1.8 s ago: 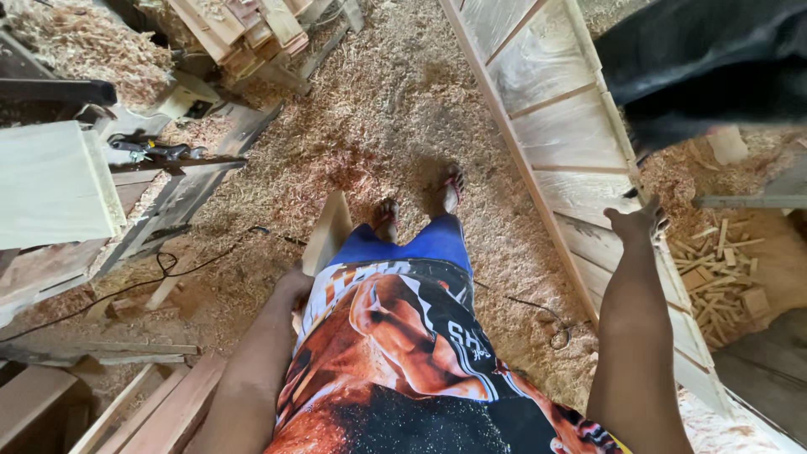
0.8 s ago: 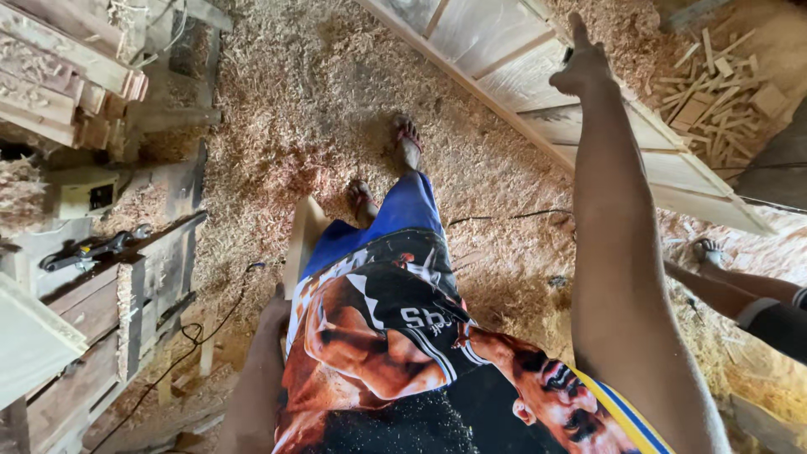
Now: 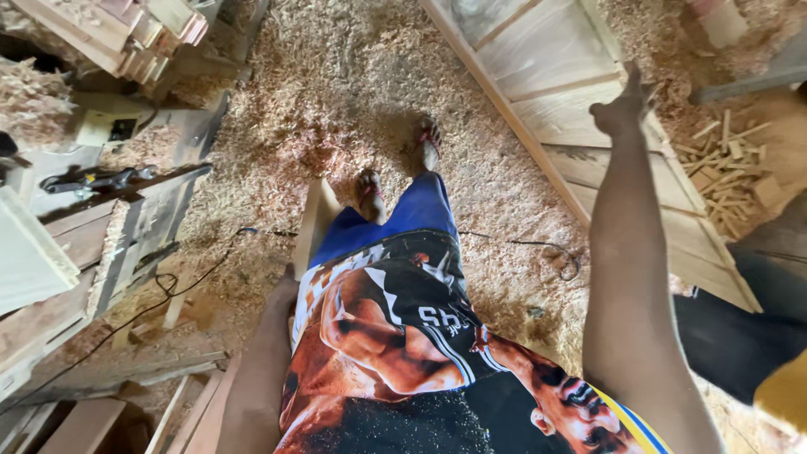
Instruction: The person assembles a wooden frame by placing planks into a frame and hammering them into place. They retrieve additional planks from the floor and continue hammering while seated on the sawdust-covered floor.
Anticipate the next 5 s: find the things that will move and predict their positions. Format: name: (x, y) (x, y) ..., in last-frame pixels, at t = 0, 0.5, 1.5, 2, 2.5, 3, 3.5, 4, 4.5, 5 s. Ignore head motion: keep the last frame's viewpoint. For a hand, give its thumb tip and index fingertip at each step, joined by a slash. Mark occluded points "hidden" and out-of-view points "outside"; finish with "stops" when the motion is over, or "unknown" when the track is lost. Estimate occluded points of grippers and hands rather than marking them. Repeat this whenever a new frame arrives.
short wooden plank with tenon ends: (315, 227) (317, 224) (328, 190) (342, 167) (348, 113) (353, 86) (369, 93) (378, 82) (372, 87) (382, 129)
left hand: (309, 258)/(313, 264) (323, 268)/(296, 252) (329, 243)/(311, 230) (335, 213)/(309, 192) (335, 161)/(314, 148) (340, 137)/(315, 112) (351, 132)/(338, 114) (363, 120)/(351, 109) (359, 128)/(347, 117) (370, 154)/(360, 140)
right hand: (584, 107)/(634, 52) (568, 112)/(619, 57) (605, 110)/(631, 67) (594, 121)/(620, 83) (601, 104)/(628, 74) (597, 123)/(641, 98) (488, 230)/(499, 240) (502, 240)/(502, 237) (511, 239)/(514, 233) (482, 293)/(482, 287)

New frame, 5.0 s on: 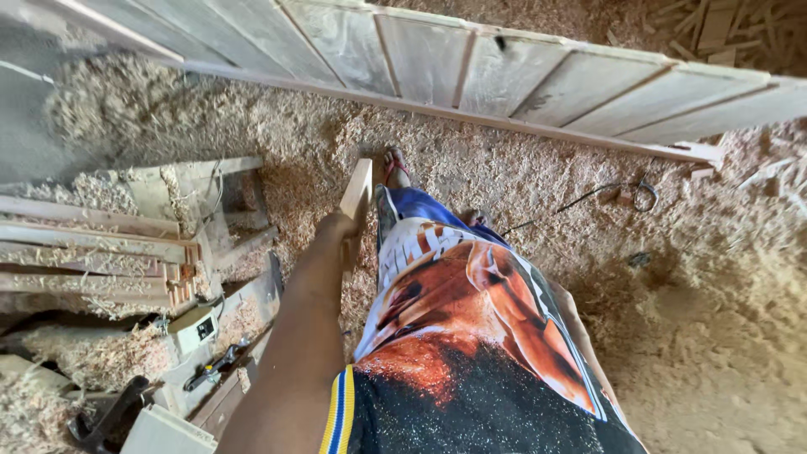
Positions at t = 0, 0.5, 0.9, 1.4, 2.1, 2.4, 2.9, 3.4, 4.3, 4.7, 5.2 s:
short wooden plank with tenon ends: (358, 202) (430, 220) (517, 204) (631, 190) (761, 184) (795, 193) outside outside outside outside outside
left hand: (359, 227)/(350, 220) (421, 240)/(412, 230) (493, 221)/(495, 194) (593, 199)/(603, 178) (751, 201)/(738, 169) outside outside/(792, 205) outside (806, 207)/outside outside outside
right hand: (535, 275)/(537, 269) (580, 334)/(577, 329) (602, 338)/(598, 331) (653, 347)/(643, 343) outside/(803, 234) outside/(777, 191) outside/(794, 191) outside outside outside outside

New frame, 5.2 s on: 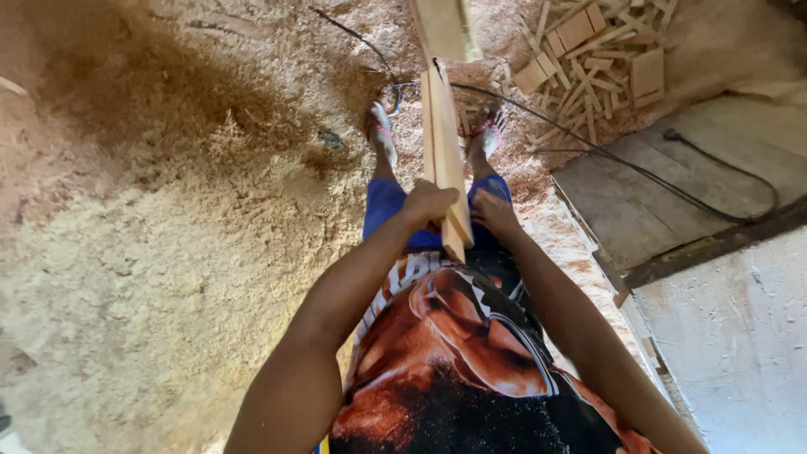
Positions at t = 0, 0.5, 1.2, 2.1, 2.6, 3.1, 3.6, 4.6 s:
short wooden plank with tenon ends: (444, 158) (448, 161) (433, 136) (265, 30) outside outside outside outside
left hand: (454, 193)/(441, 204) (451, 192)/(417, 193) (449, 157)/(438, 162) (337, 73)/(332, 55) outside outside outside outside
right hand: (470, 200)/(464, 188) (454, 178)/(436, 193) (452, 170)/(446, 177) (297, 106)/(289, 52) outside unknown

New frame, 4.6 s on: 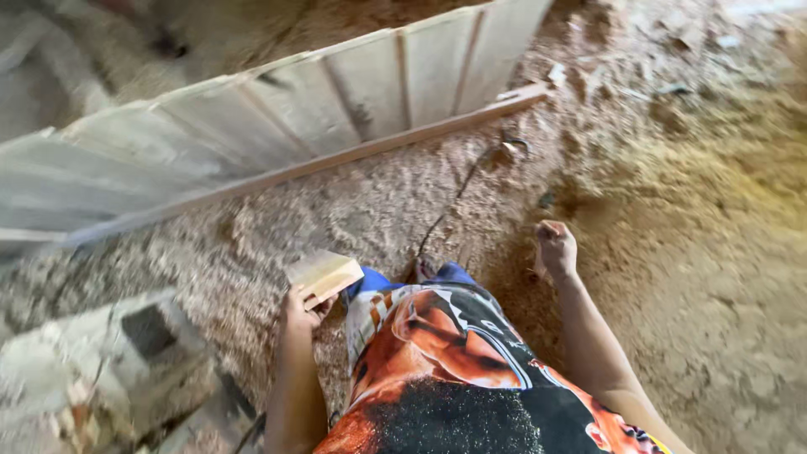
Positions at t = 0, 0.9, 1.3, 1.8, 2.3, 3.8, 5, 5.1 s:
short wooden plank with tenon ends: (323, 276) (453, 149) (448, 153) (454, 156) (452, 158) (443, 167) (434, 147) (432, 152)
thin wooden strip: (541, 252) (599, 145) (570, 74) (548, 56) (517, 64) (497, 73) (529, 63) (531, 62)
left hand: (301, 278)/(324, 278) (442, 144)/(458, 151) (429, 153)/(444, 162) (433, 159)/(447, 171) (431, 160)/(442, 171) (425, 165)/(426, 183) (412, 142)/(415, 160) (410, 147)/(412, 166)
right hand: (539, 224)/(538, 222) (606, 139)/(607, 137) (580, 70)/(577, 65) (550, 46)/(549, 43) (522, 52)/(522, 49) (506, 59)/(509, 55) (506, 64)/(522, 50) (507, 64)/(523, 48)

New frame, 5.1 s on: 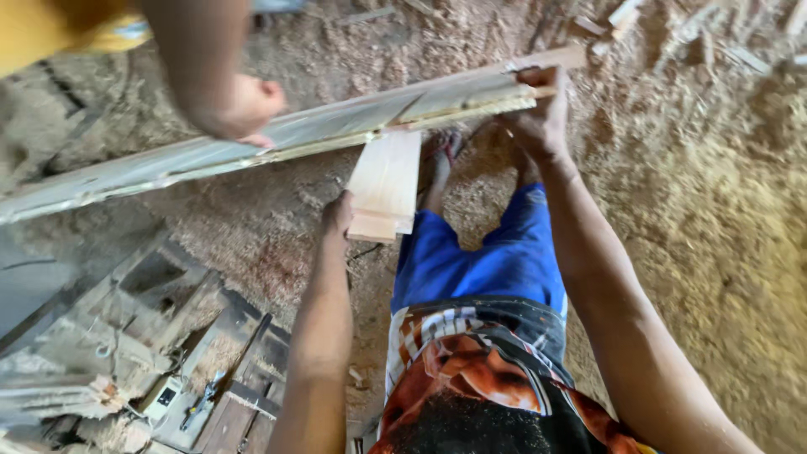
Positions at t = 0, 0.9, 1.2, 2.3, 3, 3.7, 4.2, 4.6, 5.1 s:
short wooden plank with tenon ends: (385, 184) (384, 217) (375, 243) (414, 195) (443, 186) (457, 225) (624, 181) (622, 98) (613, 95)
thin wooden strip: (542, 92) (487, 107) (469, 130) (531, 73) (541, 95) hidden hidden hidden hidden
left hand: (352, 188)/(359, 199) (359, 238)/(357, 236) (354, 248)/(348, 241) (402, 209)/(400, 211) (443, 197)/(446, 200) (475, 247)/(454, 254) (649, 210)/(606, 210) (669, 115)/(633, 118) (649, 80)/(614, 116)
right hand: (495, 106)/(529, 78) (651, 61)/(631, 53) (512, 63)/(487, 53) (510, 99)/(486, 69) (551, 90)/(541, 85) (476, 93)/(460, 46) (480, 122)/(462, 79) (486, 109)/(465, 76) (495, 124)/(462, 72)

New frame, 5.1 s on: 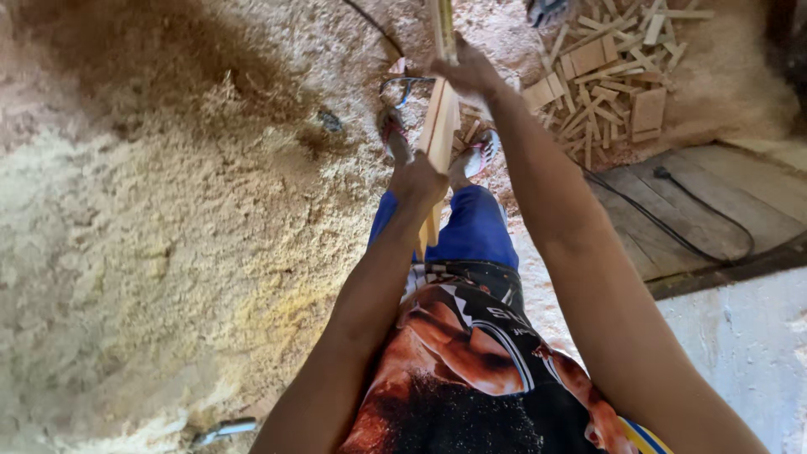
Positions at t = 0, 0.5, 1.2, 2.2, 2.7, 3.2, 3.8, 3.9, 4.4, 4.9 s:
short wooden plank with tenon ends: (436, 154) (427, 180) (442, 163) (441, 168) (438, 166) (440, 165) (426, 176) (431, 167) stops
left hand: (448, 172)/(419, 160) (408, 213)/(390, 187) (436, 218)/(411, 194) (433, 226)/(411, 210) (428, 214)/(409, 205) (439, 221)/(424, 216) (418, 161)/(406, 155) (419, 155)/(406, 146) (407, 170)/(391, 156) (417, 197)/(398, 168)
right hand: (423, 60)/(460, 27) (417, 65)/(447, 48) (417, 83)/(427, 82) (412, 91)/(419, 89) (409, 94)/(417, 90) (409, 95)/(420, 91) (403, 104)/(416, 92) (412, 112)/(429, 82) (440, 155)/(425, 155) (437, 165)/(422, 165)

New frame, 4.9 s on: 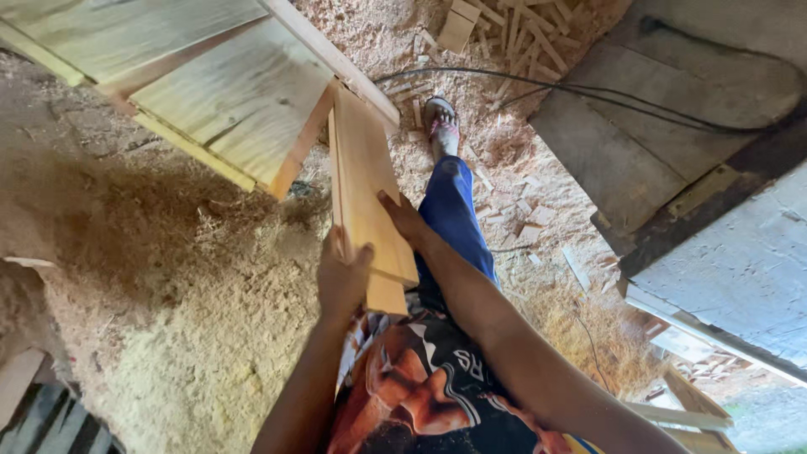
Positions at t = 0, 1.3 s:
short wooden plank with tenon ends: (369, 199) (392, 202)
left hand: (367, 243)/(337, 225) (416, 265)/(388, 249)
right hand: (375, 191)/(368, 192) (404, 200)/(401, 203)

